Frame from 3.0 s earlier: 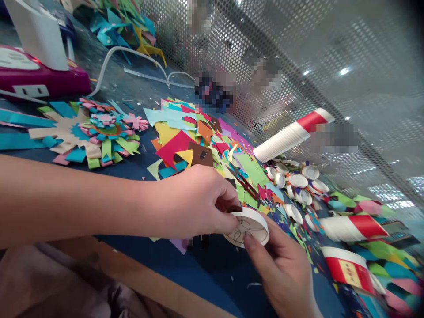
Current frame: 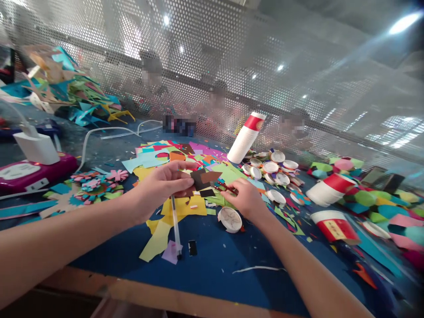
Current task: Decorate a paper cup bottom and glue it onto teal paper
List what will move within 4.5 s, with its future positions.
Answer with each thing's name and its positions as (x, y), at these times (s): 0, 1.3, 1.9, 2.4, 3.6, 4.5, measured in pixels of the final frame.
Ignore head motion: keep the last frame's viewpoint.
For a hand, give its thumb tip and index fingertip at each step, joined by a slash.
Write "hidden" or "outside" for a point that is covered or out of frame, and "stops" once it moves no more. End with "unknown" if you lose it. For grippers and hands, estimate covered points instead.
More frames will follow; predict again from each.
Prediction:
black paper piece: (199, 180) (203, 179) (202, 183) (200, 184) hidden (204, 198)
brown paper strip: (208, 178) (208, 172) (208, 177) (202, 177) (208, 202) (201, 213)
red-handled thread snips: (227, 188) (223, 201) (222, 205) (223, 206) (231, 192) (233, 190)
left hand: (198, 179)/(197, 169) (197, 180)/(199, 177) (196, 182)/(196, 179) (196, 184)/(196, 180) (204, 192)/(204, 192) (209, 204)/(202, 189)
right hand: (224, 191)/(226, 192) (229, 206)/(225, 208) (228, 206)/(220, 214) (223, 205)/(214, 212) (211, 200)/(222, 210) (210, 201)/(222, 206)

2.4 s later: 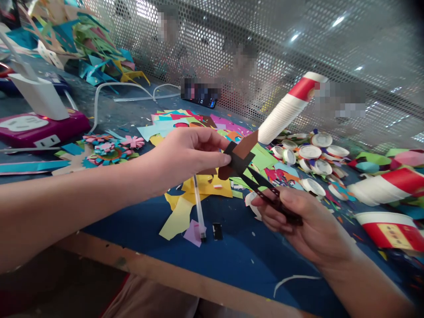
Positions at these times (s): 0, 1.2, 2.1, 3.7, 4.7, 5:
black paper piece: (238, 159) hidden (238, 179) (246, 187) (241, 153) (245, 166)
brown paper strip: (242, 150) (245, 184) (230, 195) (249, 203) (207, 205) (207, 205)
red-handled thread snips: (266, 192) (288, 174) (286, 171) (290, 179) (265, 177) (270, 195)
left hand: (232, 158)/(231, 154) (243, 171)/(241, 170) (245, 186)/(235, 167) (238, 181)/(240, 170) (239, 158)/(241, 138) (240, 169)/(243, 141)
right hand: (267, 190)/(247, 197) (255, 182)/(264, 196) (247, 183)/(262, 191) (250, 189)/(272, 199) (266, 187)/(261, 186) (271, 190)/(260, 206)

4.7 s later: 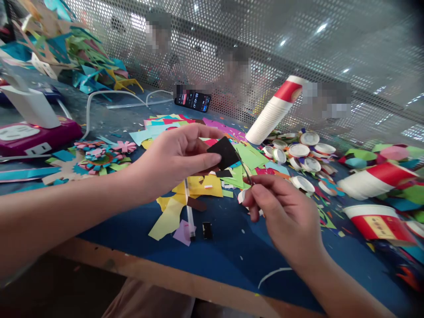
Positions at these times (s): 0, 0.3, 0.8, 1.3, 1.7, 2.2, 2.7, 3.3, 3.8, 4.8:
black paper piece: (224, 153) (228, 165) (229, 168) (231, 170) (232, 180) (211, 150) (207, 162) (214, 183) (213, 176) (233, 190)
brown paper strip: (196, 204) (196, 204) (196, 204) (196, 204) (196, 204) (196, 204) (218, 184) (219, 187) (226, 178) (230, 198)
red-handled thread snips: (248, 175) (253, 191) (253, 195) (253, 193) (247, 183) hidden hidden hidden hidden (258, 201)
left hand: (221, 157)/(224, 138) (222, 168)/(226, 142) (224, 172)/(229, 144) (226, 175)/(230, 146) (230, 183)/(234, 150) (207, 145)/(208, 144) (206, 162)/(219, 155) (218, 187)/(228, 177) (216, 182)/(219, 176) (231, 202)/(219, 191)
right hand: (249, 183)/(245, 183) (252, 186)/(246, 202) (252, 186)/(246, 203) (248, 186)/(248, 204) (249, 184)/(249, 205) (226, 197)/(224, 184) (224, 190)/(219, 198) (222, 186)/(230, 196) (240, 169)/(233, 178) outside

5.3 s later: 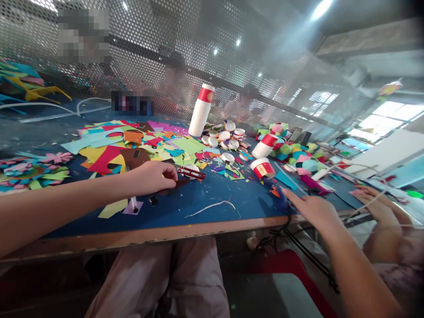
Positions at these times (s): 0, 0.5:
blue glue gun with orange trigger: (279, 197) (301, 197)
left hand: (174, 186)/(173, 186) (171, 177)/(168, 179)
right hand: (280, 192)/(295, 210) (298, 184)/(297, 185)

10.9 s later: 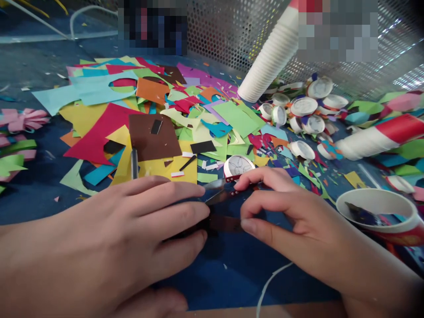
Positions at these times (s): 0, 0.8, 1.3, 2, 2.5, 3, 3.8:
black paper piece: (202, 223) (207, 221) (206, 220) (206, 220) (210, 219) (205, 217) (210, 215)
brown paper strip: (225, 224) (224, 220) (223, 219) (225, 219) (223, 220) (217, 217) (215, 217)
left hand: (195, 294)/(213, 241) (187, 316)/(206, 245) outside/(205, 249) outside/(202, 250) outside/(203, 245) (187, 314)/(203, 244) (189, 310)/(200, 249)
right hand: (244, 213)/(246, 231) (245, 209)/(245, 226) (244, 207)/(246, 224) (247, 206)/(238, 210) (262, 219)/(245, 212) (236, 242)/(214, 222) (229, 250)/(214, 233)

